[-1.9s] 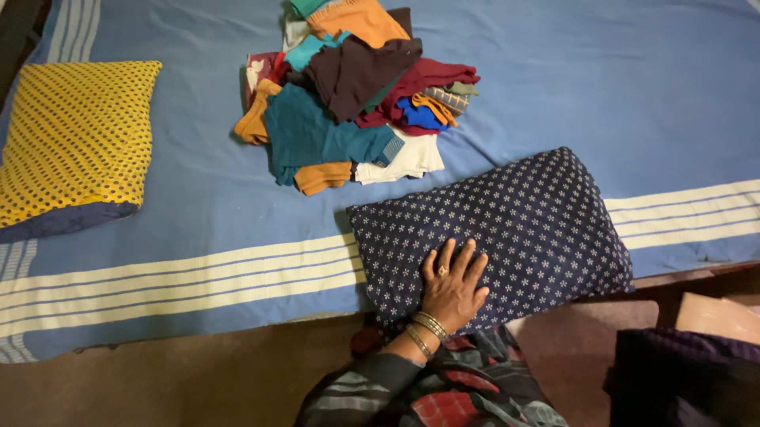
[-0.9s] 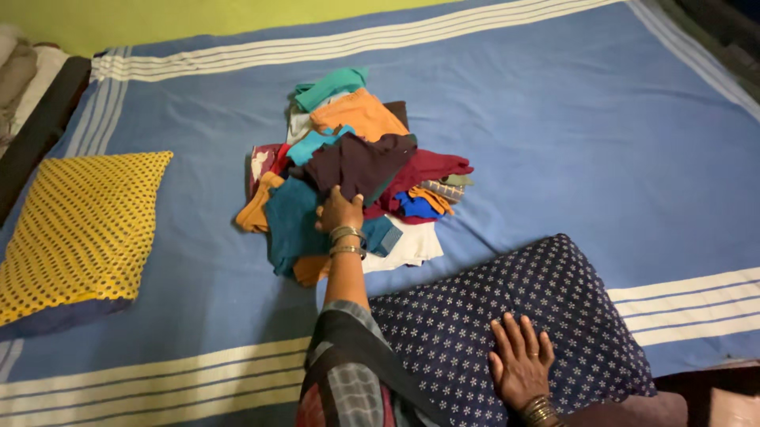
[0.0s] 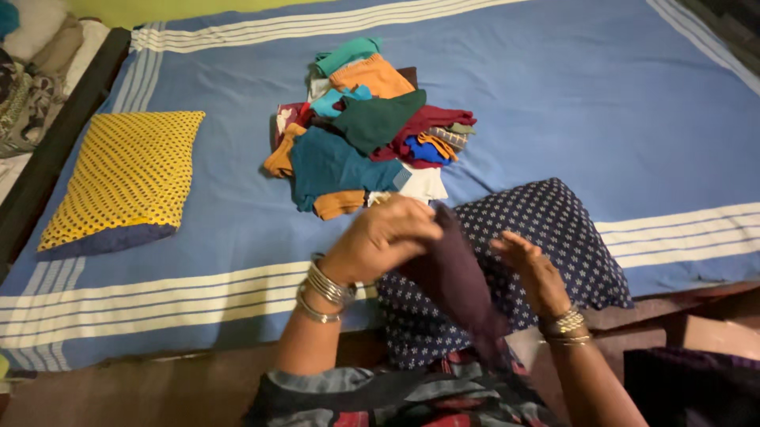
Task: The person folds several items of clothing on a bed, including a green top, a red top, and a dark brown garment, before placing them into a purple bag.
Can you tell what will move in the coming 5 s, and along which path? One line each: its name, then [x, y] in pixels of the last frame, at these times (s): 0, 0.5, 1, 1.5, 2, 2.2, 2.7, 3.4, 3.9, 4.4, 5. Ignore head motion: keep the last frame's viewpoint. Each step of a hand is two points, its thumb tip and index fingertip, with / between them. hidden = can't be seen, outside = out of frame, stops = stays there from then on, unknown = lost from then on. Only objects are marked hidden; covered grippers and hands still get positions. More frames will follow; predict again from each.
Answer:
dark brown blouse: [457, 279] [465, 319] [516, 285] [488, 232] [469, 239] [468, 240] [470, 235] [457, 252] [442, 264] [440, 261] [474, 224]
left hand: [423, 247]/[434, 229] [442, 276]/[459, 253] [478, 242]/[488, 237] [426, 243]/[435, 240] [412, 265]/[417, 248] [416, 272]/[417, 250] [458, 309]/[445, 271] [415, 302]/[424, 303] [375, 310]/[375, 294] [353, 293]/[358, 270] [389, 249]/[387, 230]
right hand: [521, 253]/[503, 236] [516, 307]/[508, 293] [601, 242]/[604, 239] [486, 320]/[481, 313] [457, 340]/[451, 330] [504, 278]/[504, 265] [461, 298]/[461, 277] [482, 279]/[482, 260] [520, 234]/[547, 201] [524, 217]/[551, 190] [578, 200]/[593, 175]

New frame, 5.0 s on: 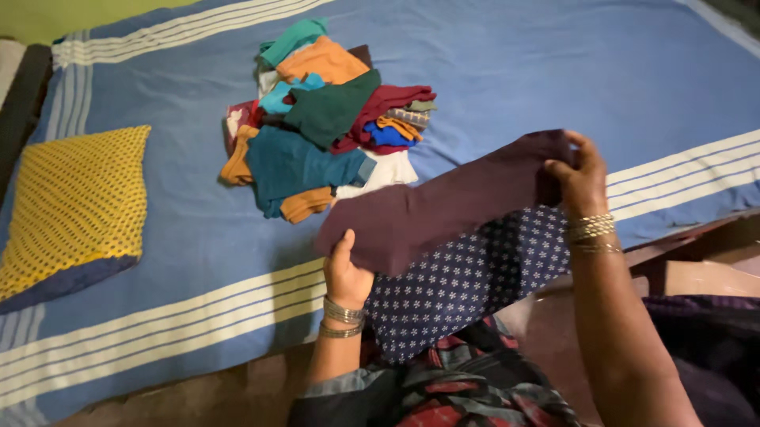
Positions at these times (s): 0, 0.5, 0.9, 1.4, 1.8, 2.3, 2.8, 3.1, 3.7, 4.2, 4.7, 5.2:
dark brown blouse: [442, 204] [487, 213] [503, 217] [489, 242] [484, 247] [489, 267] [502, 272] [454, 294] [491, 290] [482, 296] [490, 212] [486, 202]
left hand: [362, 240]/[357, 221] [399, 245]/[395, 214] [467, 291]/[440, 239] [425, 283]/[417, 241] [408, 271]/[412, 240] [488, 341]/[462, 257] [452, 295]/[451, 261] [432, 285]/[453, 269] [488, 288]/[467, 272] [496, 234]/[467, 233] [413, 140]/[403, 142] [344, 91]/[338, 84]
right hand: [548, 163]/[560, 135] [479, 286]/[496, 235] [466, 292]/[470, 261] [560, 238]/[557, 233] [457, 335]/[466, 288] [500, 277]/[491, 253] [537, 270]/[521, 243] [613, 254]/[618, 232] [501, 263]/[494, 249] [496, 243]/[485, 246] [558, 124]/[545, 121] [581, 61]/[582, 59]

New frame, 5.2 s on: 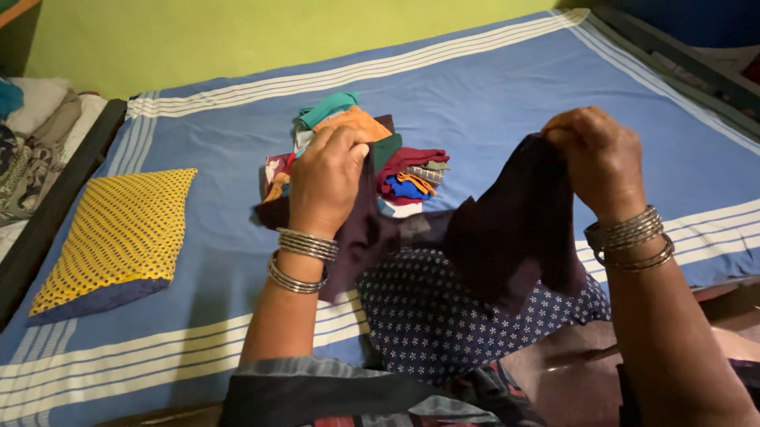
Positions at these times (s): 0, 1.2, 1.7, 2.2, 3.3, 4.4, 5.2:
dark brown blouse: [475, 237] [471, 230] [476, 242] [474, 232] [460, 170] [470, 274] [460, 257]
left hand: [363, 144]/[359, 139] [398, 158]/[381, 156] [412, 166]/[397, 162] [412, 159]/[397, 158] [400, 189]/[393, 187] [387, 241]/[374, 244] [442, 339]/[423, 304]
right hand: [549, 132]/[549, 130] [522, 142]/[525, 140] [529, 154]/[529, 149] [518, 149]/[516, 147] [515, 167]/[517, 167] [523, 231]/[536, 216] [478, 288]/[484, 271]

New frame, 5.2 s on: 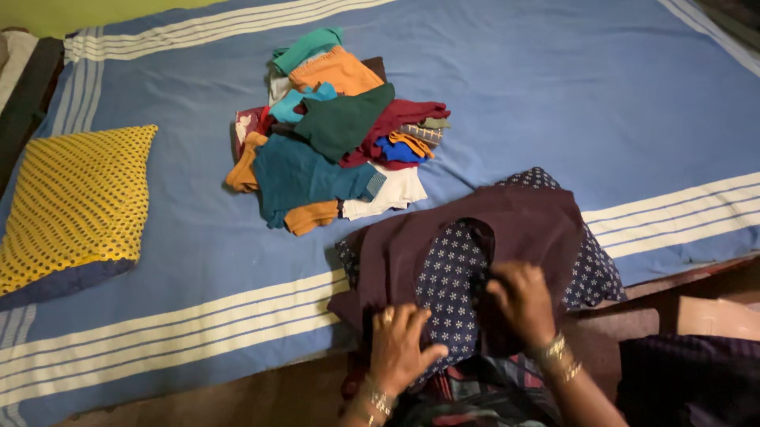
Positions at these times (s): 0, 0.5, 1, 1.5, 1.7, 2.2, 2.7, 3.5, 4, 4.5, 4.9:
dark brown blouse: [469, 255] [465, 262] [462, 269] [460, 269] [456, 272] [456, 273] [455, 275] [456, 276] [463, 262] stops
left hand: [449, 350]/[427, 309] [435, 347]/[436, 338] [451, 366]/[449, 355] [481, 356]/[494, 345] [478, 353]/[479, 354] [475, 352]/[474, 354] [475, 355]/[478, 355] [440, 354]/[434, 338] [439, 365]/[439, 339] [438, 339]/[431, 301] [347, 293]/[339, 280]
right hand: [487, 288]/[495, 270] [481, 344]/[481, 334] [476, 358]/[474, 345] [526, 227]/[527, 222] [514, 192]/[515, 187] [497, 197]/[503, 193] [491, 189]/[492, 184] [515, 245]/[521, 235] [497, 341]/[500, 329] [515, 282]/[530, 253] [461, 291]/[465, 266]

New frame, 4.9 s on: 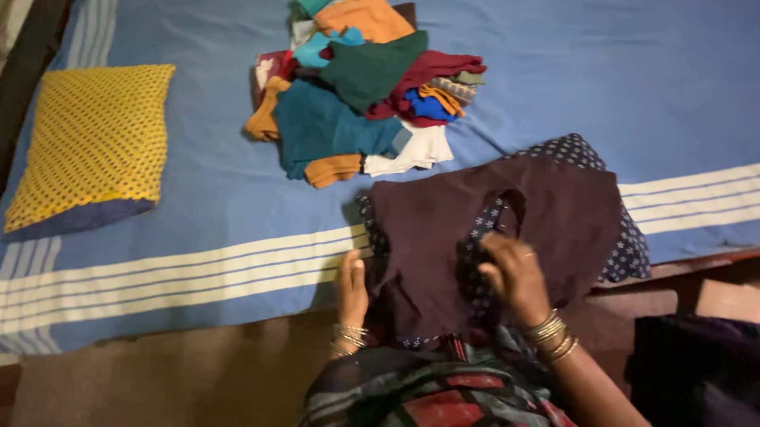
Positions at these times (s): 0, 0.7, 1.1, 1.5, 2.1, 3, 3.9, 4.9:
left hand: [363, 264]/[353, 250] [358, 274]/[347, 262] [467, 310]/[460, 271] [464, 314]/[461, 275] [467, 312]/[462, 279] [460, 310]/[456, 278] [442, 318]/[456, 301] [457, 331]/[461, 319]
right hand: [482, 267]/[488, 242] [454, 297]/[447, 269] [433, 292]/[428, 265] [439, 227]/[438, 195] [393, 258]/[383, 229] [438, 263]/[433, 233] [527, 304]/[535, 297] [486, 331]/[496, 318]

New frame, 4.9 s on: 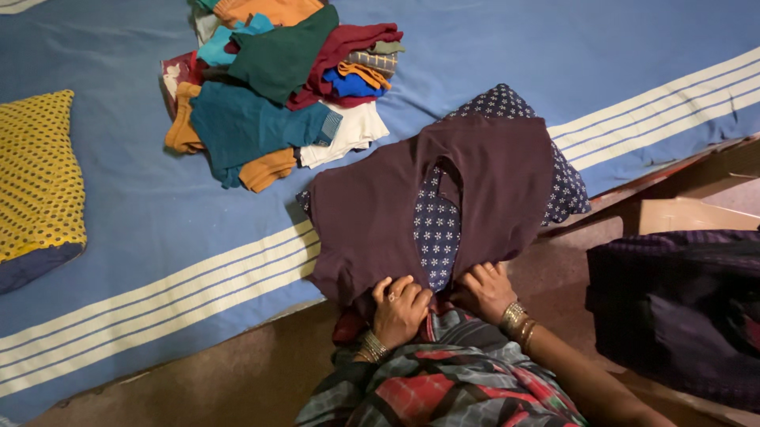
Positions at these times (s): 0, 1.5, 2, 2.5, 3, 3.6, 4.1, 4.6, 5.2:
dark brown blouse: [432, 208] [443, 228] [445, 237] [442, 233] [450, 234] [467, 281] [456, 267] [451, 249] [498, 232]
left hand: [427, 304]/[428, 292] [445, 281]/[449, 272] [467, 299]/[467, 291] [463, 293]/[454, 284] [475, 284]/[470, 277] [482, 220]/[480, 214] [449, 178]/[447, 169] [403, 185]/[394, 168] [408, 195]/[398, 183]
right hand: [456, 297]/[463, 283] [471, 280]/[467, 275] [476, 291]/[475, 289] [471, 283]/[466, 279] [483, 281]/[476, 277] [477, 285]/[491, 240] [498, 268]/[488, 252] [547, 223]/[545, 219] [696, 156]/[712, 159]

